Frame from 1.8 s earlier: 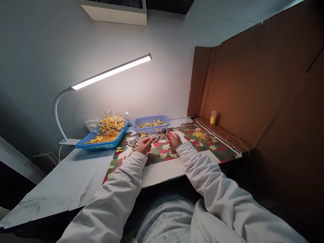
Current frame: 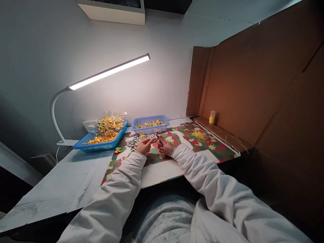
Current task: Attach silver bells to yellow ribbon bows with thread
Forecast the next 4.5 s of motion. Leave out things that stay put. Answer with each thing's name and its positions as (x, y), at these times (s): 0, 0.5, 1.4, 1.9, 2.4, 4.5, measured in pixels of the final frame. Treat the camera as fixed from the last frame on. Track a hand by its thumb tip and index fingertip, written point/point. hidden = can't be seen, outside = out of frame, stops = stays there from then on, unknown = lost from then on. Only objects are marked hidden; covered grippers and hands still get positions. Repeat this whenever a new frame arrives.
red thread snips: (160, 141) (160, 141) (162, 142) (169, 138) (172, 142) hidden
left hand: (154, 138)/(156, 140) (153, 137)/(155, 139) (155, 138)/(157, 140) (149, 134)/(150, 136) (153, 138)/(155, 142) (144, 138)/(144, 139)
right hand: (159, 134)/(161, 145) (159, 134)/(160, 145) (160, 133)/(162, 142) (168, 141)/(169, 140) (154, 143)/(153, 147) (166, 135)/(167, 133)

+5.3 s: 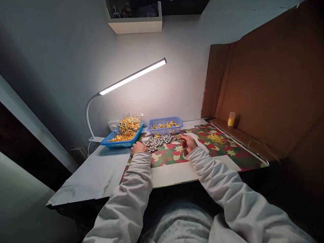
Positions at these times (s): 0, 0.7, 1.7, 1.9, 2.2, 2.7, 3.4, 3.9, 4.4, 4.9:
yellow ribbon bow: (133, 150) (164, 138) (165, 138) (166, 139) (165, 139) (169, 140) stops
left hand: (145, 147)/(142, 146) (165, 139)/(160, 139) (166, 141)/(163, 141) (167, 141)/(164, 142) (167, 141)/(165, 142) (168, 144)/(168, 138) stops
right hand: (180, 136)/(181, 136) (173, 139)/(174, 139) (173, 141)/(173, 141) (173, 141)/(173, 141) (173, 141)/(173, 143) (172, 143)/(172, 145) stops

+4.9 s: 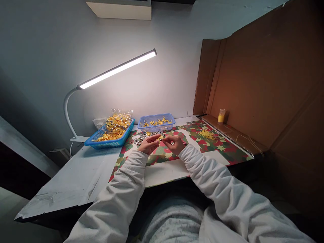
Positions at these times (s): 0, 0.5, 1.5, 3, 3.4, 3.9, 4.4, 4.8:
yellow ribbon bow: (161, 137) (161, 138) (162, 141) (162, 145) stops
left hand: (159, 141)/(159, 135) (160, 142)/(161, 136) (163, 144)/(162, 138) (167, 148)/(166, 143) (168, 148)/(167, 143) (168, 150)/(168, 145) (168, 150)/(168, 144) (161, 146)/(165, 142)
right hand: (164, 142)/(163, 144) (163, 142)/(163, 144) (162, 145)/(160, 145) (164, 145)/(162, 145) (166, 145)/(163, 145) (165, 145)/(164, 146) (191, 120)/(190, 122) (185, 122)/(186, 123)

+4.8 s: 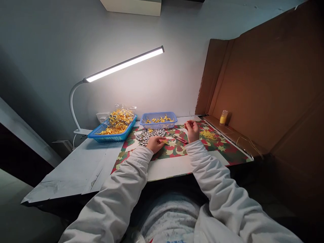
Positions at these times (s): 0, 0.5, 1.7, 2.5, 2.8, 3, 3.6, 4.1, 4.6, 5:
yellow ribbon bow: (165, 141) (165, 141) (165, 141) (165, 141) (165, 141) (165, 141) (165, 141) (165, 141) (169, 145) (171, 150)
small silver bell: hidden (154, 139) (163, 136) (164, 136) (163, 135) (164, 136) (164, 136) (168, 149) (171, 148) (173, 151)
left hand: (162, 143)/(166, 139) (155, 141)/(154, 140) (165, 136)/(165, 137) (166, 138)/(167, 138) (163, 136)/(165, 136) (164, 136)/(166, 136) (165, 137)/(164, 138) (163, 142)/(164, 140) (163, 141)/(163, 142) (170, 151)/(167, 148)
right hand: (187, 121)/(188, 122) (173, 129)/(174, 130) (163, 139)/(165, 141) (163, 138)/(166, 140) (163, 138)/(165, 140) (163, 138)/(166, 140) (163, 139)/(164, 139) (169, 131)/(169, 133) (172, 122)/(171, 123) (168, 120)/(167, 122)

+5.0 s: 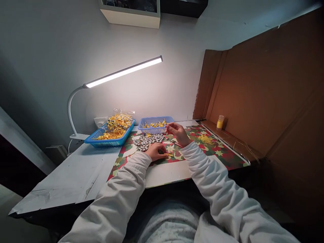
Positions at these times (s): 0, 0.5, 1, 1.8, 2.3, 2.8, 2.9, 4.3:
yellow ribbon bow: (170, 155) (164, 146) (162, 145) (163, 142) stops
small silver bell: (172, 156) (165, 150) stops
left hand: (169, 155)/(165, 153) (165, 149)/(164, 148) (166, 147)/(161, 144) (163, 143)/(160, 142) (163, 143)/(161, 140) (163, 142)/(160, 141) stops
right hand: (167, 125)/(166, 127) (169, 125)/(169, 129) (165, 137)/(166, 141) (164, 139)/(168, 145) (165, 138)/(165, 143) (165, 140)/(167, 145) (164, 140)/(167, 145) (162, 141)/(165, 146)

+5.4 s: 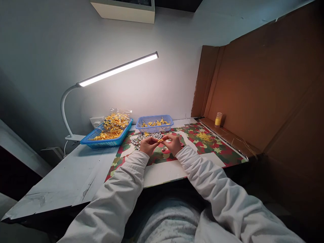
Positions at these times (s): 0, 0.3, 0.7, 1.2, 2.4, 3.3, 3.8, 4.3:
yellow ribbon bow: (160, 140) (160, 142) (161, 145) (160, 141) (157, 145) (170, 157) (172, 155) (168, 156)
small silver bell: (164, 149) (164, 150) hidden hidden hidden hidden hidden (167, 159)
left hand: (162, 143)/(158, 142) (162, 144)/(159, 144) (159, 148)/(159, 149) (162, 143)/(160, 142) (156, 152)/(159, 154) (168, 161)/(170, 165) (170, 157)/(169, 162) (146, 150)/(148, 150)
right hand: (159, 141)/(161, 141) (160, 139)/(161, 141) (182, 122)/(182, 124) (169, 132)/(171, 131) (176, 123)/(176, 123) (164, 130)/(165, 131) unknown

